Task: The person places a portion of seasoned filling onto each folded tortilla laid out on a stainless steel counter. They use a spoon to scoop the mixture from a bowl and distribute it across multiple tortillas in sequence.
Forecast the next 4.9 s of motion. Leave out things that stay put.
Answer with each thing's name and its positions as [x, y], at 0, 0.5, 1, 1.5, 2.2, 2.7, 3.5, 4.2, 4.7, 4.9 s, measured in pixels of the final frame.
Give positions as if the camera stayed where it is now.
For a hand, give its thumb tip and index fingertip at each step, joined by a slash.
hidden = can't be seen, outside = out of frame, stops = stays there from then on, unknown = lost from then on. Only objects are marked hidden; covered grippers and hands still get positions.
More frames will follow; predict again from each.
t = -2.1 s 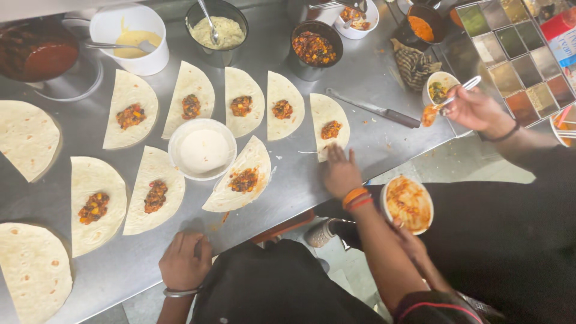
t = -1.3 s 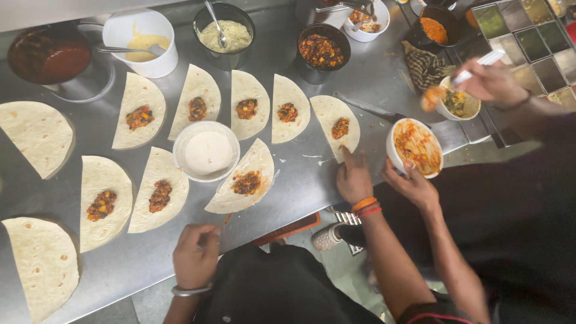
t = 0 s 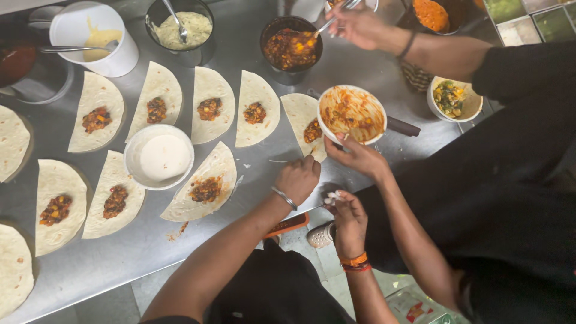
white bowl of flour paste: [159, 157] [159, 157] [159, 157] [159, 157] [182, 219] [203, 234] [199, 191] stops
half tortilla with filling: [305, 127] [303, 133] [276, 179] [242, 161] stops
left hand: [310, 174]/[309, 172] [302, 177]/[300, 176] [242, 214]/[241, 208] [115, 199]/[108, 204] [152, 246]/[158, 239] [175, 259]/[178, 250] [187, 214]/[190, 207] stops
right hand: [340, 201]/[337, 194] [338, 199]/[335, 193] [315, 202]/[310, 194] [266, 200]/[263, 193] [162, 256]/[151, 238] [184, 267]/[174, 254] [269, 191]/[261, 175] [262, 202]/[254, 186] [281, 186]/[271, 165] [283, 172]/[277, 149]

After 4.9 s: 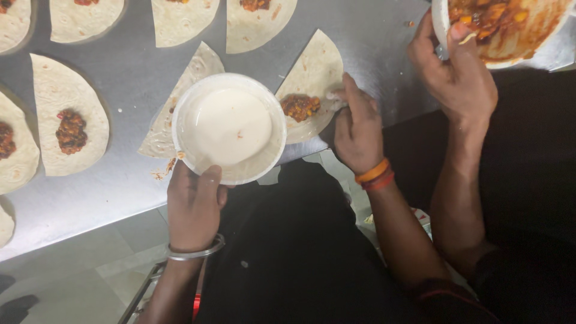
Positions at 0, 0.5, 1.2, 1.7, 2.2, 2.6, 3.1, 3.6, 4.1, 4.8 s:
white bowl of flour paste: [229, 129] [236, 130] [256, 135] [261, 139] [240, 144] [243, 146] [246, 147] [262, 147] [271, 134] [224, 154]
left hand: [215, 168]/[215, 153] [216, 168]/[217, 155] [232, 169]/[228, 164] [234, 171]/[234, 161] [214, 177]/[211, 175] [217, 180]/[213, 179] [219, 180]/[216, 179] [238, 181]/[237, 170] [243, 167]/[246, 154] [199, 192]/[201, 175]
right hand: [347, 115]/[346, 77] [340, 150]/[333, 112] [254, 168]/[247, 143] [275, 163]/[252, 140] [328, 144]/[312, 124] [317, 115]/[304, 90] [324, 119]/[310, 90] [261, 177]/[240, 154] [333, 112]/[308, 90] [291, 107]/[293, 78]

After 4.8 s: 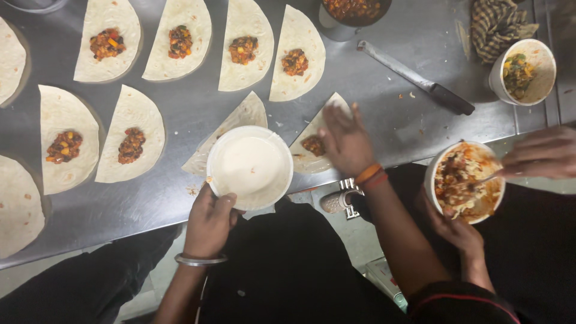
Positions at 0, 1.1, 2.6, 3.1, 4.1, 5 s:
white bowl of flour paste: [250, 167] [260, 170] [218, 177] [221, 182] [238, 171] [259, 175]
left hand: [232, 194]/[234, 180] [245, 195]/[247, 186] [201, 205]/[204, 195] [202, 207]/[205, 200] [218, 196]/[219, 189] [235, 193]/[233, 180]
right hand: [319, 134]/[323, 110] [266, 207]/[262, 180] [274, 180]/[277, 163] [288, 161]/[302, 135] [276, 205]/[289, 167] [340, 182]/[333, 163]

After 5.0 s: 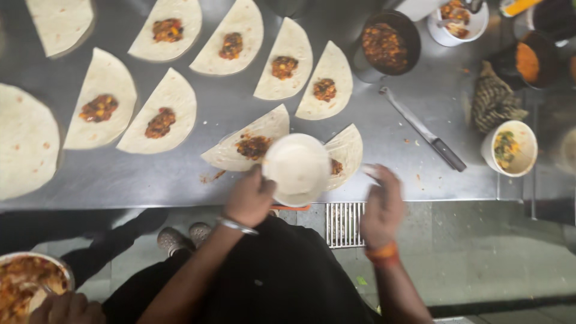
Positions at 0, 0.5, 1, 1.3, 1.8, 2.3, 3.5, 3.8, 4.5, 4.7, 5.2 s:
white bowl of flour paste: [296, 170] [277, 151] [313, 152] [325, 151] [299, 186] [312, 184] [313, 153] [282, 165] [291, 170] [293, 160] [299, 157]
left hand: [272, 180]/[271, 170] [252, 165]/[252, 150] [297, 176]/[292, 176] [316, 173]/[314, 168] [297, 215]/[292, 210] [307, 210]/[303, 203] [307, 179]/[301, 169] [282, 192]/[274, 186] [290, 195]/[283, 189] [292, 186]/[286, 181] [296, 183]/[290, 180]
right hand: [373, 187]/[373, 167] [339, 184]/[331, 163] [323, 173]/[306, 155] [351, 155]/[332, 147] [352, 126]/[338, 113] [351, 127]/[341, 108] [355, 139]/[335, 126] [331, 133]/[314, 119] [344, 134]/[330, 115] [352, 133]/[343, 109] [367, 122]/[355, 100]

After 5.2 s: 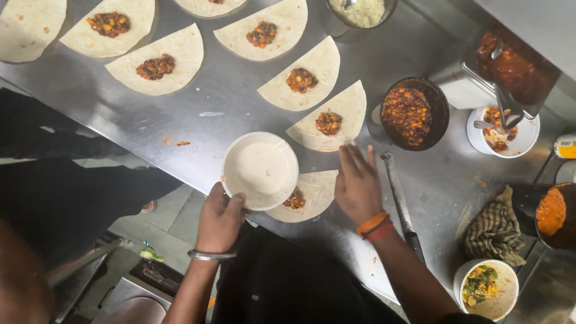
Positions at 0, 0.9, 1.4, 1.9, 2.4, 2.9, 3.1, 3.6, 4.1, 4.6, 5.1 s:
white bowl of flour paste: [260, 171] [291, 164] [280, 175] [280, 176] [296, 166] [272, 157] [259, 160] [256, 162] [254, 165] [257, 167] [250, 164]
left hand: [242, 195]/[240, 188] [270, 186]/[269, 182] [259, 197]/[257, 190] [261, 196]/[260, 192] [276, 185]/[274, 182] [252, 182]/[251, 176] [240, 185]/[238, 178] [236, 187]/[234, 183] [235, 188]/[233, 184] [238, 190]/[237, 186] [230, 188]/[230, 177]
right hand: [343, 172]/[342, 144] [360, 157]/[356, 134] [350, 171]/[346, 146] [349, 164]/[350, 136] [309, 189]/[295, 162] [334, 122]/[346, 97] [334, 140]/[343, 119] [331, 125]/[347, 106] [322, 111]/[338, 83] [311, 159]/[310, 124] [275, 182]/[271, 157]

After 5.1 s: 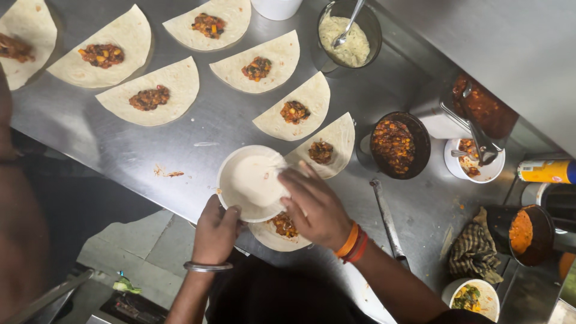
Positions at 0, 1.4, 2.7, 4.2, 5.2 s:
white bowl of flour paste: [255, 184] [251, 190] [254, 193] [255, 189] [234, 185]
left hand: [236, 206]/[234, 196] [235, 215]/[233, 210] [236, 217]/[235, 214] [240, 212]/[239, 212] [220, 212]/[222, 205]
right hand: [286, 199]/[282, 175] [328, 142]/[328, 128] [306, 163]/[301, 151] [280, 200]/[266, 183] [278, 163]/[268, 143]

